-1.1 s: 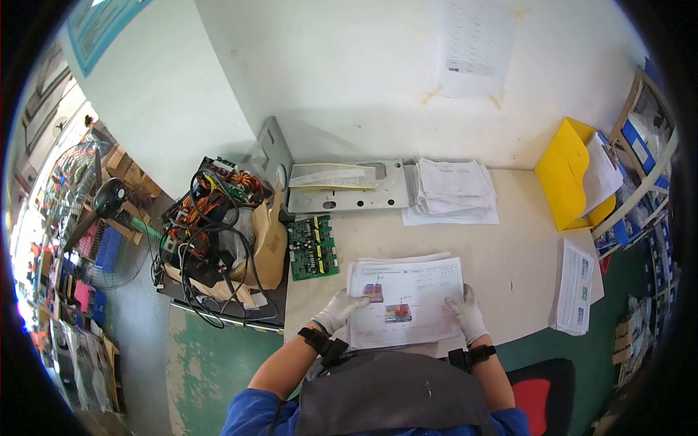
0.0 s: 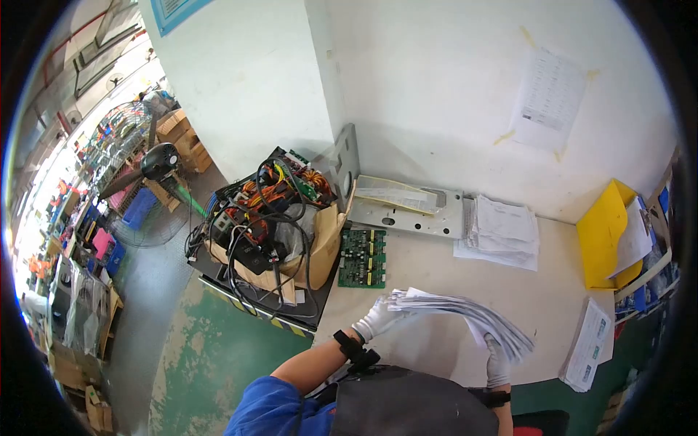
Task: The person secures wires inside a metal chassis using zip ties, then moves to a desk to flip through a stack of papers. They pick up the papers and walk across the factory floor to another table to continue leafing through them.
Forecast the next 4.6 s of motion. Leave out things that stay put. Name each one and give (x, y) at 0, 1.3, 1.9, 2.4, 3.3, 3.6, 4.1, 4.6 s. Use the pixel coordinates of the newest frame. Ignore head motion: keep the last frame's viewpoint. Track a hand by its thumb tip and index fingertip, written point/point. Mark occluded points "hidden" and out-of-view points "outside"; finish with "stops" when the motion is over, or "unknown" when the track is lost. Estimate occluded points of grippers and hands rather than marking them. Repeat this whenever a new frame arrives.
paper stack with two reddish photos: (464, 312) (428, 305) (423, 300) stops
paper stack with three blue-green photos: (587, 344) (587, 344) (593, 349) (584, 355) (536, 361) (562, 346) (546, 335) (450, 309)
left hand: (409, 317)/(410, 305) (400, 325)/(402, 319) (396, 320)/(395, 313) (438, 307)/(431, 290) (519, 337)/(510, 325) (526, 333)/(523, 323) (511, 336)/(503, 326) (403, 318)/(399, 314)
right hand: (486, 339)/(487, 331) (398, 347)/(393, 341) (572, 380)/(567, 374) (566, 395)/(569, 388) (540, 387)/(537, 382) (569, 376)/(573, 367) (550, 367)/(559, 357) (485, 326)/(482, 318)

